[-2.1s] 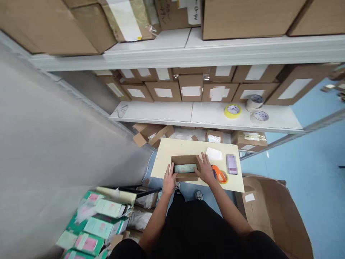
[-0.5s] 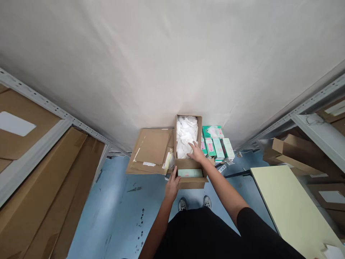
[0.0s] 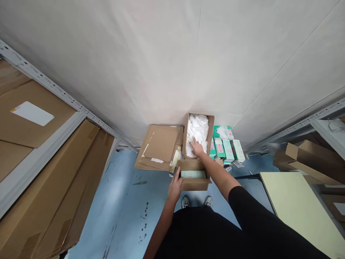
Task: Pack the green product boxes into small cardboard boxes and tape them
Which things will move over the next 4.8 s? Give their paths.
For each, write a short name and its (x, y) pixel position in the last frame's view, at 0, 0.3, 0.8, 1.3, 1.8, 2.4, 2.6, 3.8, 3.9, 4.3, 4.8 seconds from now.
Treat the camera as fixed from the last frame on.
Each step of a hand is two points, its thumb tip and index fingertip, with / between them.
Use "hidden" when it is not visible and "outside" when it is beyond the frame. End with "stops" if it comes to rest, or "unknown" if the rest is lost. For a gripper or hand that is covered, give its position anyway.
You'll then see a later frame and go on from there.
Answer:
small cardboard box: (194, 175) (195, 173) (196, 171) (201, 172) (237, 183) (329, 226) (344, 232) (326, 217) (326, 217) (327, 216) (331, 219)
small white wrapped packet: hidden hidden (196, 146) (206, 155) (233, 181) (322, 224) (337, 229) (319, 217) (319, 217) hidden hidden
left hand: (180, 182)/(185, 179) (182, 180)/(186, 176) (183, 177)/(188, 174) (187, 178)/(192, 175) (219, 186)/(224, 183) (296, 210)/(303, 212) (310, 211)/(317, 214) (305, 207)/(313, 209) (306, 209)/(313, 209) (319, 211)/(321, 205) (326, 211)/(336, 209)
right hand: (194, 151)/(190, 143) (194, 148)/(190, 147) (197, 145)/(195, 144) (208, 156)/(206, 157) (249, 185)/(248, 175) outside outside (327, 231)/outside (323, 228)/outside (331, 230)/(334, 230) (330, 232)/outside

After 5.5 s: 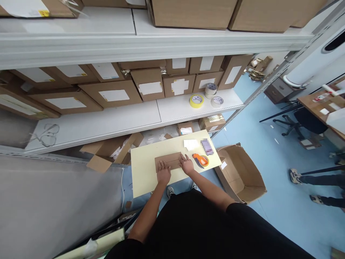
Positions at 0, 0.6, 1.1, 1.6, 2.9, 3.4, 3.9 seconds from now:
small cardboard box: (169, 162) (177, 159) (178, 159) (178, 159) (182, 161) stops
orange and blue tape dispenser: (201, 160) (198, 158) (198, 158) (195, 151) (186, 160) stops
left hand: (169, 167)/(166, 161) (180, 167)/(177, 159) (178, 173)/(177, 160) (180, 173)/(178, 160) (187, 157)/(187, 157) (187, 155)/(185, 157) (182, 154)/(182, 155)
right hand: (180, 164)/(178, 158) (198, 158)/(198, 155) (198, 163)/(201, 158) (195, 157)/(195, 154) (192, 167)/(189, 163) (192, 167)/(190, 164) (189, 161)/(190, 161)

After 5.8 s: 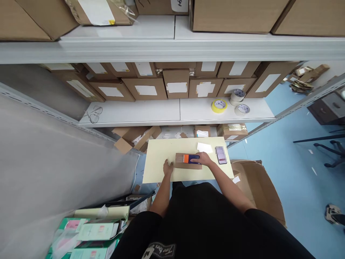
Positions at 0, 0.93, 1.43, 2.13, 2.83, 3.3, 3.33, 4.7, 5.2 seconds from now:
small cardboard box: (188, 161) (190, 161) (190, 161) (174, 161) (187, 164) (193, 163) (193, 163) (184, 162) (179, 160)
orange and blue tape dispenser: (191, 159) (203, 160) (213, 162) (175, 158) (187, 161) (215, 167) (215, 167) (191, 162) (196, 163)
left hand: (173, 163)/(168, 157) (181, 170)/(183, 154) (181, 169)/(182, 155) (165, 172)/(165, 150) (181, 171)/(186, 153) (185, 170)/(189, 152) (185, 170)/(189, 152) (174, 155)/(174, 157) (168, 153)/(168, 154)
right hand: (191, 160)/(195, 160) (202, 162)/(208, 160) (211, 162)/(217, 161) (173, 160)/(182, 158) (184, 161)/(194, 158) (212, 167)/(219, 168) (213, 168)/(220, 168) (191, 162)/(197, 163) (196, 162)/(201, 165)

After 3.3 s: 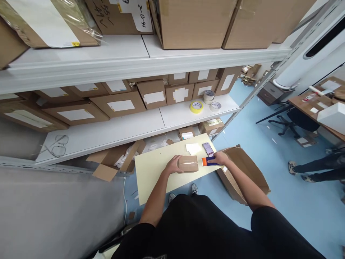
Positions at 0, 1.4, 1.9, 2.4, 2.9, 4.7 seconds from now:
small cardboard box: (188, 164) (180, 166) (174, 166) (163, 168) (169, 165) (174, 160)
orange and blue tape dispenser: (209, 161) (188, 164) (192, 163) (161, 164) (186, 161) (196, 163)
left hand: (183, 173)/(182, 155) (168, 163)/(168, 165) (161, 163)/(161, 165) (153, 163)/(156, 162) (160, 165)/(159, 164) (173, 175)/(169, 166)
right hand: (207, 162)/(213, 160) (187, 164)/(192, 163) (191, 162)/(196, 163) (157, 164)/(165, 159) (183, 161)/(190, 160) unknown

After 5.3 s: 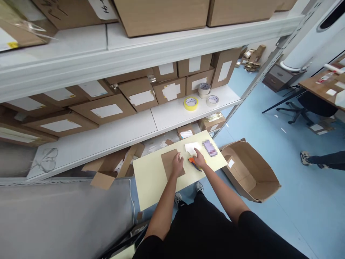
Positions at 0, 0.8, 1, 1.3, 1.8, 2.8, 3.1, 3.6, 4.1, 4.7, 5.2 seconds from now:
white shipping label: (192, 147) (191, 147) (191, 146) (193, 146) (196, 147) (203, 149) (204, 151) (201, 149) (203, 146) (202, 147) (190, 152)
left hand: (182, 157)/(180, 152) (187, 148)/(186, 149) (186, 148)/(187, 150) (186, 149)/(186, 149) (200, 155)/(199, 153) (201, 149)/(194, 138) (206, 151)/(205, 150) (198, 152)/(199, 151) (195, 143)/(196, 143) (195, 147)/(197, 151) (190, 154)/(187, 152)
right hand: (194, 157)/(193, 148) (198, 154)/(192, 149) (198, 152)/(194, 146) (200, 151)/(197, 146) (197, 146)/(196, 150) (210, 144)/(211, 142) (209, 146)/(207, 143) (207, 149)/(207, 149) (216, 142)/(213, 141) (211, 151)/(210, 153) (206, 153)/(204, 154)

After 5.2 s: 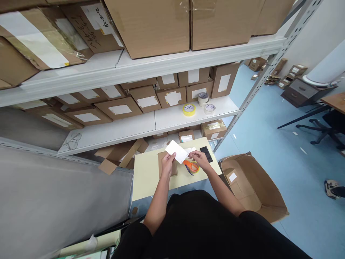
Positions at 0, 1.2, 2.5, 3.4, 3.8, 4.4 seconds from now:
white shipping label: (177, 151) (180, 163) (142, 157) (91, 180) (139, 161) (162, 162)
left hand: (176, 153)/(175, 152) (176, 161)/(169, 155) (133, 156)/(139, 156) (90, 185)/(97, 183) (141, 172)/(141, 165) (159, 166)/(157, 163)
right hand: (190, 155)/(189, 156) (185, 164)/(185, 165) (160, 154)/(163, 158) (111, 165)/(116, 167) (140, 166)/(143, 166) (164, 163)/(166, 164)

